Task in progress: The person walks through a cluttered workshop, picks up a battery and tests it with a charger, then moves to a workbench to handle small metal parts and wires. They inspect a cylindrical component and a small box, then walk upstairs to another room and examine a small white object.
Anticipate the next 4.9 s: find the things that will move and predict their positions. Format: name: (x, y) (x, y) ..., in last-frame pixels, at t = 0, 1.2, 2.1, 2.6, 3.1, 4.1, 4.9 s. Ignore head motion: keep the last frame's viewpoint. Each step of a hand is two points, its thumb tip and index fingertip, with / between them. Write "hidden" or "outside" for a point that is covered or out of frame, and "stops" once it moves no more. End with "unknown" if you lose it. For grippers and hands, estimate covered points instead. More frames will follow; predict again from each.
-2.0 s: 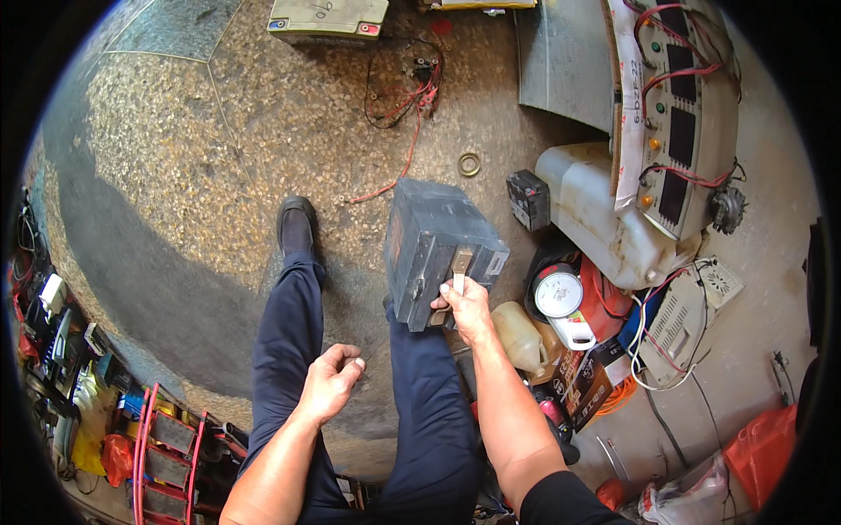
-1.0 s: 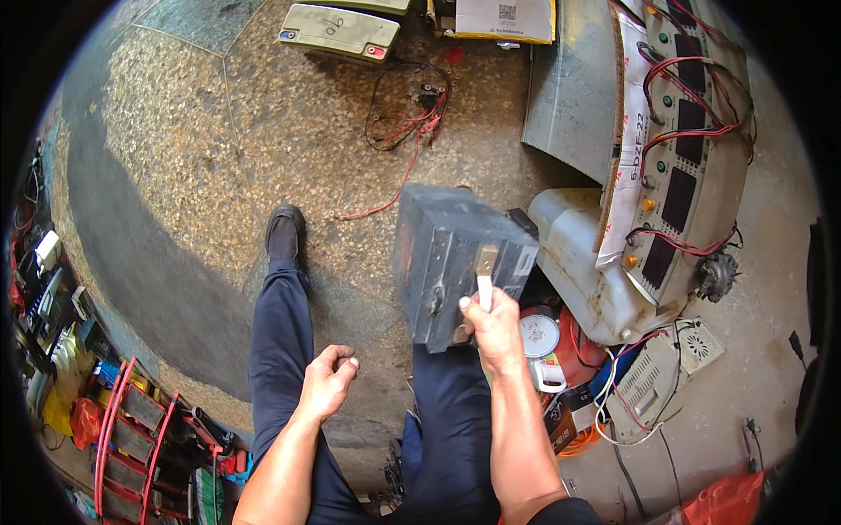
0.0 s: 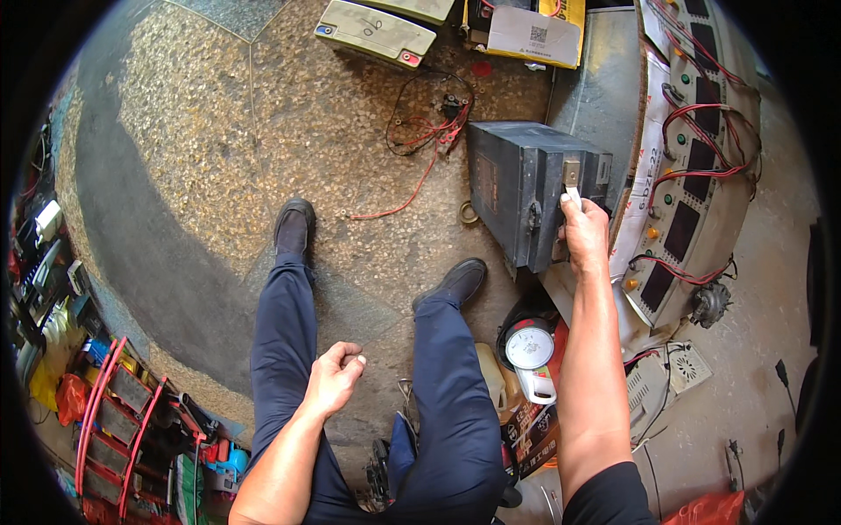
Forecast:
dark battery case with handle: (534, 190) (523, 208) (528, 205) (528, 205) (528, 205) (528, 205) hidden
left hand: (360, 359)/(358, 354) (361, 357)/(359, 351) (315, 353)/(318, 340) (132, 361)/(137, 356) (124, 408)/(127, 396) (59, 357)/(63, 354) (23, 319)/(27, 317)
right hand: (563, 196)/(560, 208) (548, 221)/(548, 237) (520, 361)/(532, 351) (437, 480)/(446, 467) (367, 483)/(369, 480) (196, 437)/(214, 423) (39, 188)/(49, 195)

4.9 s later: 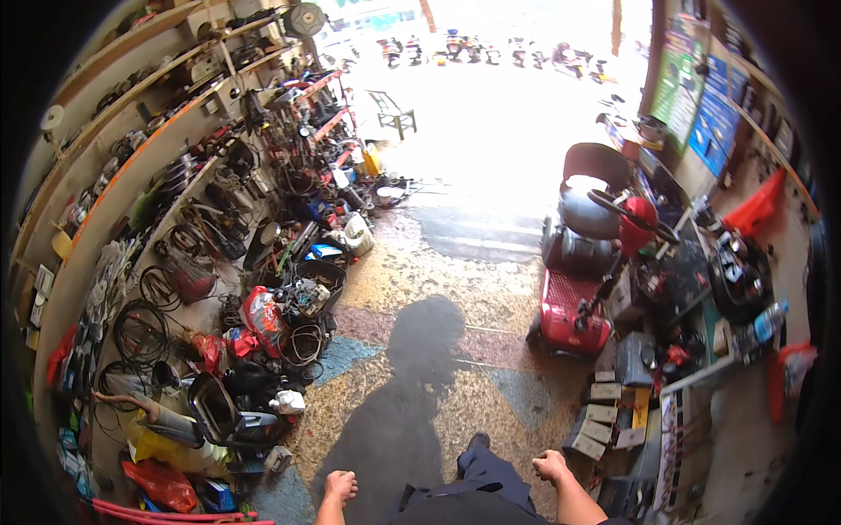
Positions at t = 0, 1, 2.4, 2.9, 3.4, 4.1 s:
left hand: (352, 473)/(353, 476) (350, 281)/(351, 285) (377, 195)/(376, 200) (389, 186)/(389, 191) (429, 179)/(430, 184) (425, 172)/(427, 175)
right hand: (534, 461)/(536, 466) (522, 360)/(523, 366) (504, 218)/(505, 220) (466, 152)/(468, 156) (423, 175)/(425, 178) (406, 200)/(405, 201)

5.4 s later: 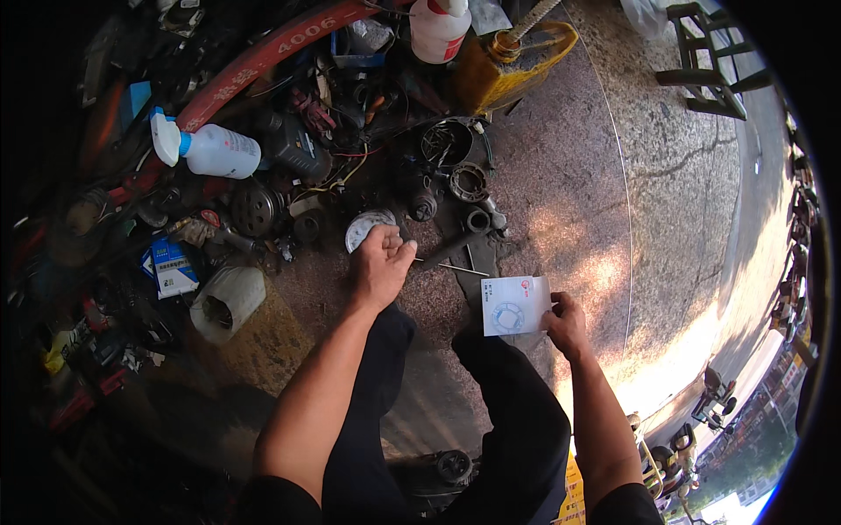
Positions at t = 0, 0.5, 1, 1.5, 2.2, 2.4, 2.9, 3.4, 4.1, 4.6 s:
small white cardboard box: (515, 306) (504, 253) stops
bundle of thin metal wires: hidden (434, 120) (429, 119) (414, 125) (453, 114) (472, 105) (514, 121) (508, 111) (392, 103) (371, 116)
left hand: (414, 243)/(399, 232) (402, 127)/(411, 109) (403, 125)/(407, 118) (390, 136)/(385, 130) (434, 120)/(433, 118) (457, 119)/(452, 121) (500, 144)/(490, 141) (526, 140)/(521, 147) (404, 99)/(410, 111) (379, 100)/(383, 126)
right hand: (547, 314)/(547, 302) (526, 239)/(523, 231) (509, 189)/(509, 181) (476, 134)/(479, 125) (490, 126)/(480, 116) (518, 121)/(516, 91) (564, 127)/(557, 126) (523, 131)/(510, 130) (498, 146)/(499, 136) (499, 145)/(499, 140)

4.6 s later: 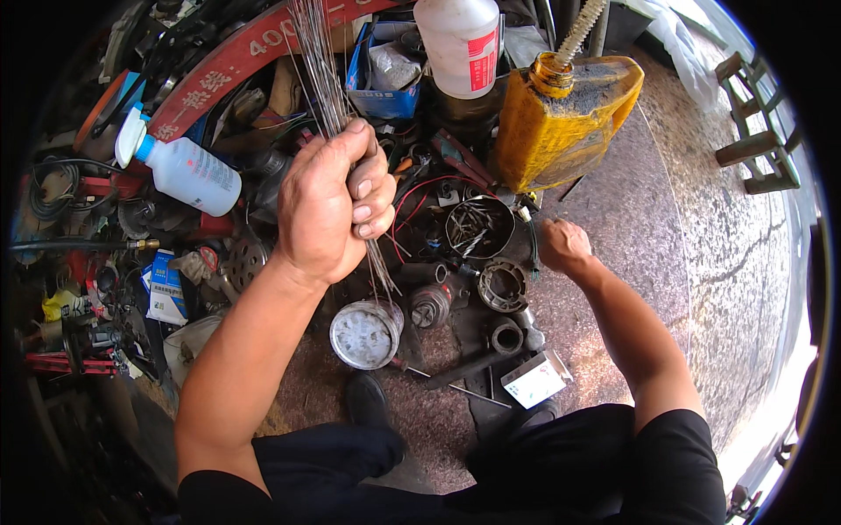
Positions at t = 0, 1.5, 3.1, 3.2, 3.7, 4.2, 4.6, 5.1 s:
bundle of thin metal wires: (336, 138) (492, 73) (547, 231) (539, 242) (539, 208) (541, 190) (527, 226) (544, 196)
left hand: (358, 121)/(358, 160) (507, 78)/(521, 143) (554, 252)/(537, 242) (549, 270)/(528, 257) (546, 220)/(535, 249) (542, 207)/(533, 229) (506, 275)/(508, 268) (537, 217)/(532, 205)
right hand: (547, 241)/(548, 235) (569, 205)/(558, 194) (582, 183)/(566, 182) (577, 183)/(554, 182) (575, 211)/(571, 206) (557, 223)/(556, 232) (556, 247)/(565, 245) (560, 250)/(571, 273)

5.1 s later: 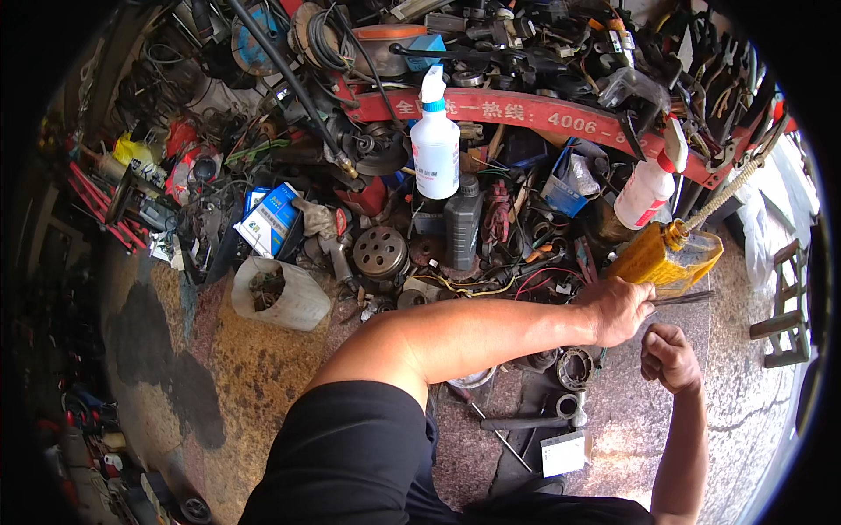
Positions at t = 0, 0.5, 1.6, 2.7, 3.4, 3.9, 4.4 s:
bundle of thin metal wires: (653, 302) (660, 329) (632, 302) (634, 281) (606, 282) (555, 208) (498, 178)
left hand: (647, 312)/(643, 306) (647, 335)/(647, 330) (624, 313)/(618, 304) (630, 290)/(624, 290) (591, 282)/(593, 278) (545, 222)/(549, 217) (494, 187)/(499, 181)
right hand: (651, 336)/(649, 355) (660, 347)/(656, 367) (637, 322)/(639, 325) (636, 314)/(634, 308) (622, 324)/(621, 313) (610, 335)/(611, 326) (615, 339)/(615, 332)

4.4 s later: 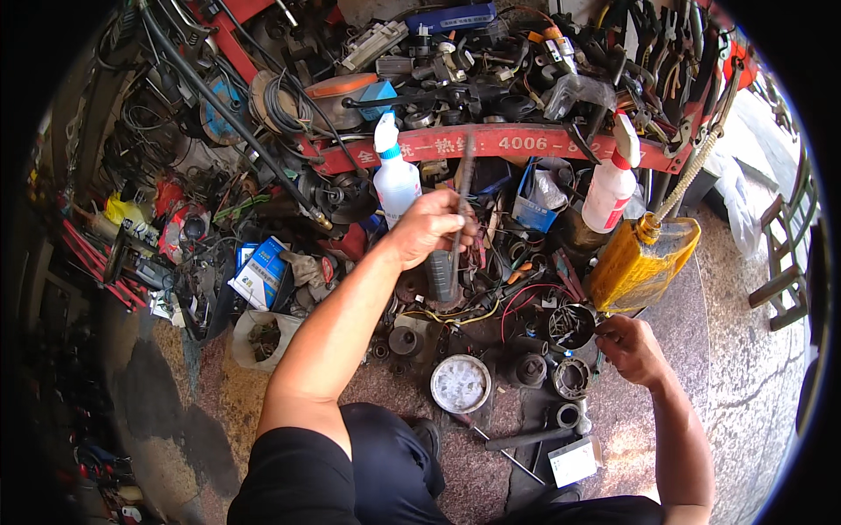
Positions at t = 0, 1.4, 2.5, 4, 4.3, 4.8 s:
bundle of thin metal wires: (461, 210) (309, 195) (314, 196) (320, 200) (326, 201) (328, 207)
left hand: (459, 220)/(463, 212) (320, 197)/(308, 191) (336, 177)/(327, 184) (338, 203)/(314, 183) (309, 174)/(295, 168) (300, 163)/(306, 165)
right hand: (600, 344)/(600, 336) (593, 353)/(593, 343) stops

